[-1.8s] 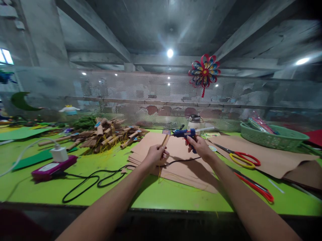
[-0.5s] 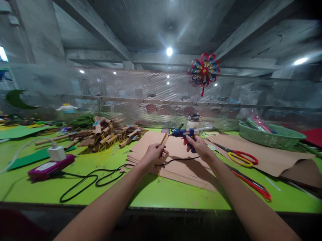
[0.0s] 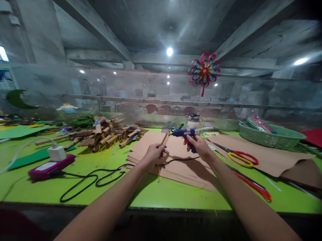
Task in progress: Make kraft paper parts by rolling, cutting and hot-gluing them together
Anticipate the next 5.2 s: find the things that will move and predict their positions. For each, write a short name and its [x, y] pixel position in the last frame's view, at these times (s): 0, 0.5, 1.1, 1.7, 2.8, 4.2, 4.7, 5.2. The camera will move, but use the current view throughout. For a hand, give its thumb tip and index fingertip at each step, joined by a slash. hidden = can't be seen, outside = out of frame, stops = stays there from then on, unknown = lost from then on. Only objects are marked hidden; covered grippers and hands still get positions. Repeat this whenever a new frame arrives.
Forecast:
right hand: [188, 136]/[186, 139] [186, 138]/[185, 141] [187, 137]/[187, 140] [187, 137]/[187, 140] [185, 139]/[185, 141] [187, 138]/[186, 141] [187, 138]/[187, 140] [184, 141]/[183, 144]

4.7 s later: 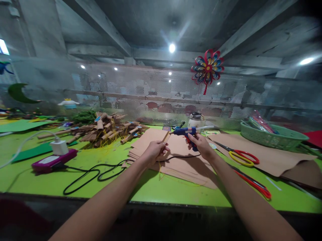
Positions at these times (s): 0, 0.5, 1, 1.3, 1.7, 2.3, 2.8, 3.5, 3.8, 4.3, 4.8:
right hand: [189, 135]/[188, 138] [185, 139]/[184, 141] [187, 137]/[186, 139] [185, 140]/[184, 143] [187, 138]/[186, 140] [186, 139]/[185, 142] [187, 139]/[185, 141] [185, 139]/[184, 142] [192, 133]/[191, 136] [190, 134]/[189, 138] [182, 133]/[184, 133]

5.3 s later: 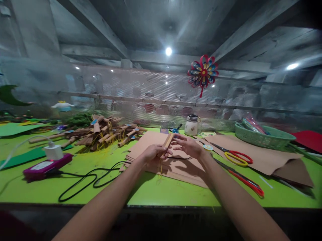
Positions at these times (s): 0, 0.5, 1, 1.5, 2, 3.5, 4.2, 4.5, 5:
rolled kraft paper piece with yellow string: [167, 143] [174, 145] [175, 147] [175, 150] [172, 155] [170, 149] [172, 161] [168, 156] [155, 137]
left hand: [168, 150]/[172, 149] [171, 152]/[177, 154] [169, 153]/[176, 156] [170, 154]/[177, 159] [175, 149]/[177, 158] [171, 149]/[171, 155] [175, 153]/[177, 157] [170, 148]/[174, 149] [153, 133]/[156, 133]
right hand: [176, 142]/[172, 137] [182, 140]/[179, 136] [183, 144]/[180, 139] [184, 147]/[181, 144] [184, 147]/[183, 146] [179, 135]/[177, 140] [173, 147]/[172, 137] [173, 142]/[172, 138] [160, 153]/[162, 156]

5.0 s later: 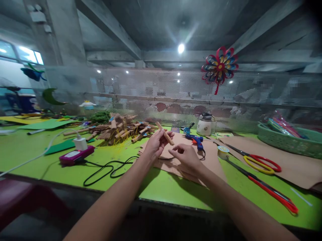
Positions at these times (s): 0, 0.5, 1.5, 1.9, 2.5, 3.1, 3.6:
left hand: [164, 130]/[166, 131] [162, 131]/[164, 130] [163, 131]/[166, 133] [167, 136]/[170, 136] [166, 134]/[169, 137] [164, 134]/[167, 133] [164, 134]/[171, 133]
right hand: [170, 151]/[172, 154] [176, 148]/[174, 154] [172, 156]/[171, 162] [172, 159]/[173, 167] [179, 158]/[178, 163] [170, 162]/[170, 159] [175, 154]/[174, 157]

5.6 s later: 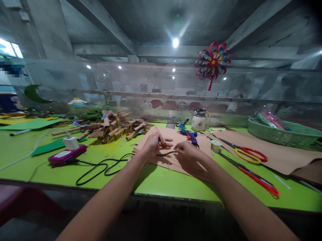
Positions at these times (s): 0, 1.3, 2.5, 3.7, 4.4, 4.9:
rolled kraft paper piece with yellow string: [161, 137] [164, 137] [168, 137] [168, 139] stops
left hand: [161, 133]/[168, 137] [168, 139]/[167, 141] stops

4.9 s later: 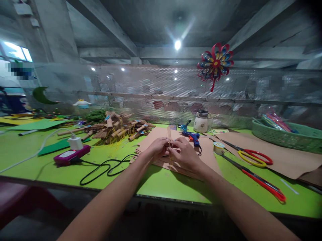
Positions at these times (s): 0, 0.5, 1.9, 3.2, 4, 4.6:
left hand: [172, 141]/[174, 143] [173, 143]/[176, 143] [174, 151]/[177, 149] [171, 146]/[172, 143] [170, 147]/[171, 145] [171, 149]/[175, 148]
right hand: [170, 148]/[169, 146] [174, 145]/[170, 144] [175, 144]/[171, 144] unknown

